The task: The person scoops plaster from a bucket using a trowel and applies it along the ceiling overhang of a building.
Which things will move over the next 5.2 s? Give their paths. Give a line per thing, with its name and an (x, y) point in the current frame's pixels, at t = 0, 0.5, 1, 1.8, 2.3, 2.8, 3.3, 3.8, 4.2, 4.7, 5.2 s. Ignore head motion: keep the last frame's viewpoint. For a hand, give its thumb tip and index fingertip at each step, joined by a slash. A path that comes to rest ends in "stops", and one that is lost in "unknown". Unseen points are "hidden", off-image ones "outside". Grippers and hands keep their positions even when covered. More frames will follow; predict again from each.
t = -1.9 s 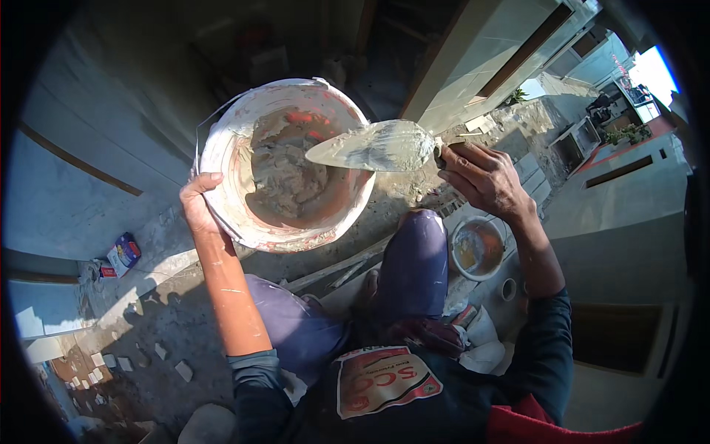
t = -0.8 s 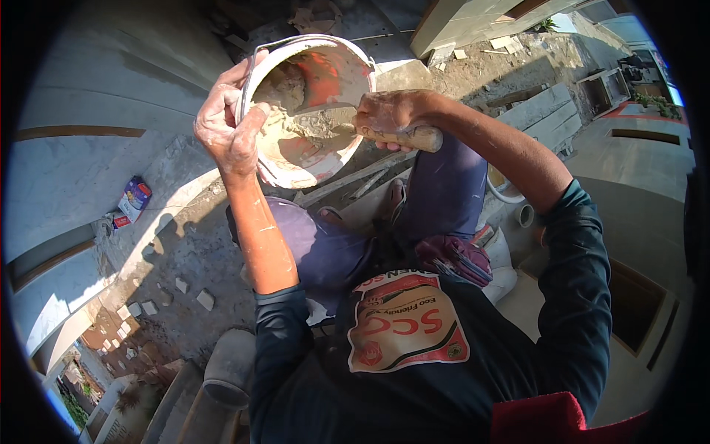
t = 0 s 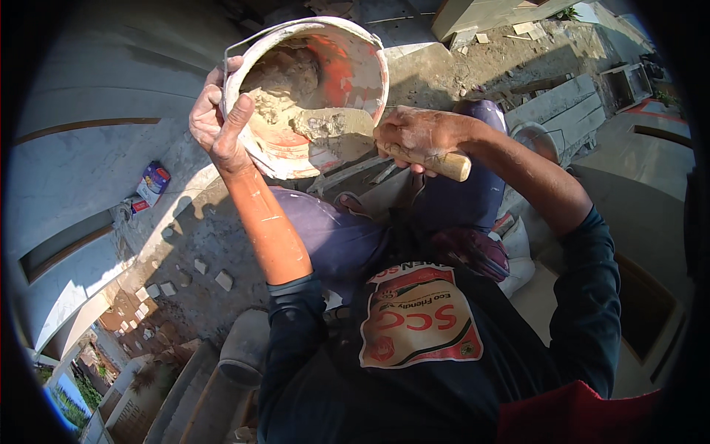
plaster-coated orange bucket: (306, 97) (302, 89) (300, 83) (296, 73) (295, 92) (298, 91) (276, 79) (252, 84) (262, 66) (237, 77) (247, 66)
wooden-handled trowel: (368, 135) (297, 157) (309, 147) (354, 89) (305, 95) (295, 80) (337, 80) (361, 125) (315, 92) (399, 86) (356, 116)
left hand: (250, 97)/(239, 102) (182, 137)/(220, 64) (180, 136)/(222, 63) (242, 88)/(230, 45) (248, 105)/(245, 66) (259, 94)/(251, 61) (230, 101)/(214, 83) (207, 108)/(197, 103) (216, 101)/(195, 85) (196, 112)/(176, 94) (189, 92)/(172, 68)
right hand: (375, 134)/(383, 153) (299, 144)/(285, 163) (316, 138)/(311, 160) (364, 87)/(360, 105) (345, 138)/(341, 129) (329, 121)/(325, 116) (366, 114)/(359, 115) (396, 168)/(391, 139) (359, 101)/(336, 116) (442, 139)/(431, 110) (411, 154)/(392, 135)

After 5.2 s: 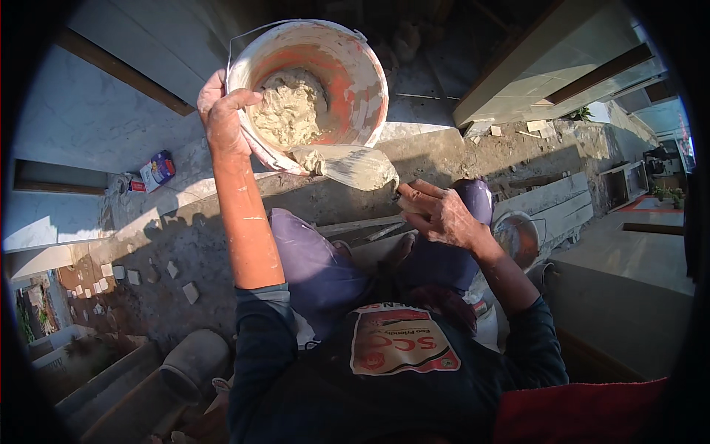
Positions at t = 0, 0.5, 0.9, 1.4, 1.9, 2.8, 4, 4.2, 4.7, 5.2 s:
plaster-coated orange bucket: (307, 97) (299, 73) (311, 81) (415, 2) hidden hidden hidden hidden hidden hidden
wooden-handled trowel: (375, 174) (404, 140) (451, 65) hidden hidden hidden hidden hidden hidden hidden
left hand: (253, 96)/(248, 68) (244, 70)/(247, 56) (255, 72)/(265, 58) outside unknown
right hand: (413, 219)/(401, 198) (443, 183)/(436, 154) (477, 129)/(478, 88) unknown

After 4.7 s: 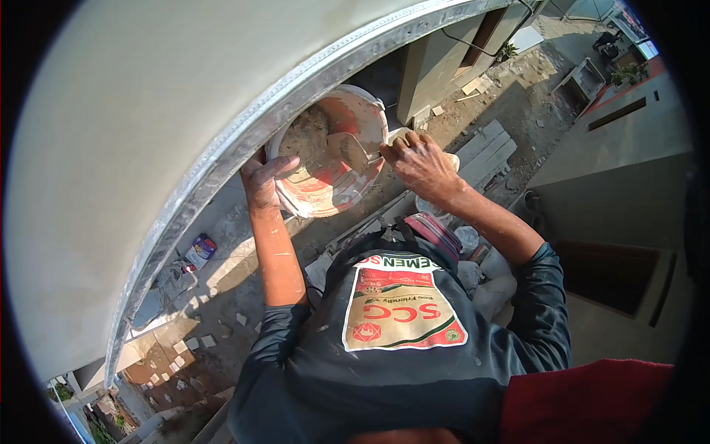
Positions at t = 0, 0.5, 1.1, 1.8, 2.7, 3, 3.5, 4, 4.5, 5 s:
plaster-coated orange bucket: (327, 152) (352, 129) (356, 124) (356, 131) (326, 177) (307, 194) (296, 191) (313, 180) (317, 168) (319, 146)
wooden-handled trowel: (366, 154) (352, 148) (432, 119) (411, 115) (352, 144) (334, 163) (342, 162) (356, 163) (379, 145) (442, 98)
left hand: (291, 160)/(283, 136) (313, 122)/(309, 115) (290, 131)/(285, 105) (329, 143)/(318, 139) (314, 195)/(294, 192) (291, 215)/(277, 207) (274, 208)/(262, 200) (269, 189)/(277, 163) (267, 175)/(277, 155) (259, 158)/(272, 128)
right hand: (401, 161)/(386, 142) (384, 175)/(374, 150) (458, 171)/(468, 142) (438, 145)/(436, 130) (381, 146)/(374, 137) (369, 167)/(364, 163) (371, 175)/(365, 165) (382, 189)/(383, 170) (406, 178)/(411, 161) (468, 154)/(486, 138)

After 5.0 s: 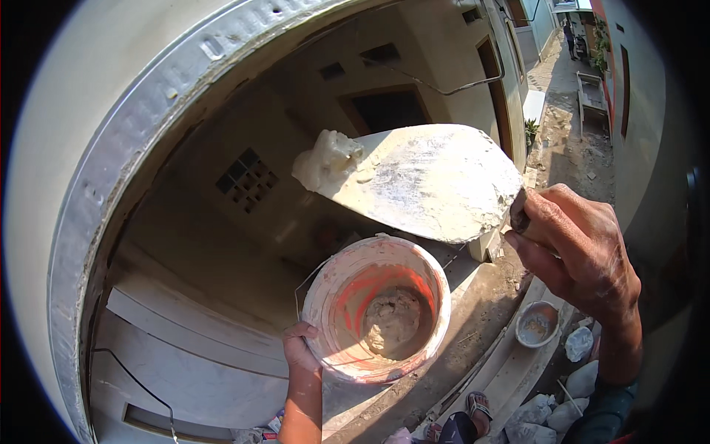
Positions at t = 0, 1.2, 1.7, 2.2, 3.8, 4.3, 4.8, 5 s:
plaster-coated orange bucket: (376, 310) (390, 260) (376, 287) (384, 297) (371, 303) (378, 302) (370, 305) (367, 321)
wooden-handled trowel: (449, 186) (480, 71) (542, 115) (505, 36) (491, 104) outside (487, 184) (517, 192)
left hand: (309, 331)/(322, 299) (295, 282)/(320, 249) (285, 312)/(310, 274) (296, 314)/(322, 280) (288, 323)/(309, 286) (292, 323)/(311, 287) (280, 311)/(287, 292) (270, 316)/(286, 292)
right hand: (523, 240)/(526, 199) (598, 236)/(602, 174) (594, 242)/(602, 179) (624, 199)/(628, 124) (569, 194)/(565, 133) (597, 184)/(585, 87) (582, 289)/(584, 178) (584, 304)/(590, 218)

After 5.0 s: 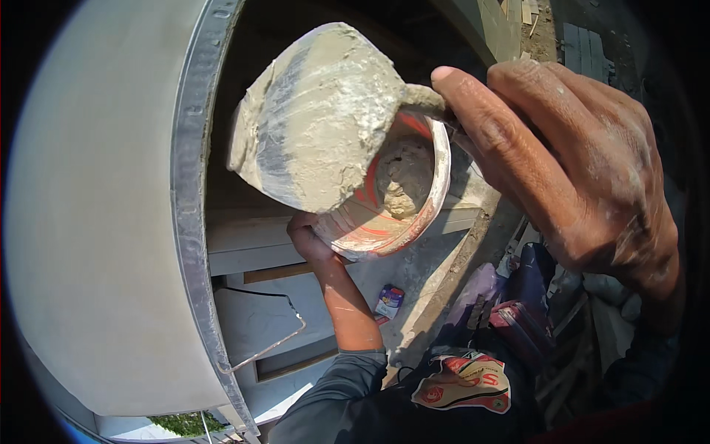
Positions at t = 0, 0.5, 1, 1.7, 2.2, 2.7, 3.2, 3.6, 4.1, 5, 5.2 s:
plaster-coated orange bucket: (383, 189) (352, 181) (373, 211) (384, 204) (403, 202) (398, 186) (404, 205) (430, 195) (409, 177) (394, 192) (394, 202)
wooden-handled trowel: (344, 113) (168, 88) (391, 166) (430, 179) (430, 195) (435, 185) (455, 132) (410, 113) (342, 97) (151, 306) (90, 282)
left hand: (305, 219)/(311, 195) (289, 232)/(293, 195) (305, 227)/(308, 195) (341, 235)/(328, 191) (364, 230)/(355, 191) (340, 210)/(336, 183) (360, 241)/(348, 210) (394, 224)/(390, 200) (378, 194)/(370, 181) (344, 231)/(335, 201) (335, 240)/(329, 209)
right hand: (497, 173)/(435, 104) (479, 239)/(409, 195) (534, 212)/(500, 159) (473, 225)/(477, 195) (473, 219)/(457, 189) (481, 236)/(472, 203) (517, 217)/(514, 170) (475, 165)/(463, 128) (409, 118)/(412, 94) (231, 294)/(169, 200) (114, 224)/(70, 114)

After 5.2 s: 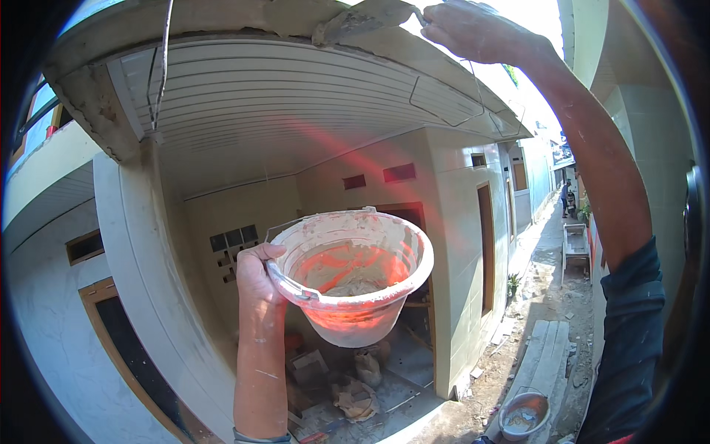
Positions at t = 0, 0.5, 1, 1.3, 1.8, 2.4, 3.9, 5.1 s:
plaster-coated orange bucket: (349, 275) (373, 186) (360, 173) (351, 185) (341, 200) (342, 223) (342, 238) (344, 265)
wooden-handled trowel: (383, 14) outside (387, 24) (392, 3) (407, 5) outside outside (408, 237)
left hand: (275, 244)/(300, 225) (291, 158)/(310, 151) (275, 138)/(286, 133) (262, 145)/(272, 141) (261, 163)/(274, 158) (258, 184)/(278, 173) (255, 210)/(288, 188) (297, 248)/(298, 234)
right hand: (438, 35)/(446, 36) (456, 12)/(472, 16) (430, 36)/(443, 34) (446, 6)/(453, 11) (445, 25)/(459, 22) (422, 1)/(440, 12) outside/(477, 4) (451, 236)/(441, 219)

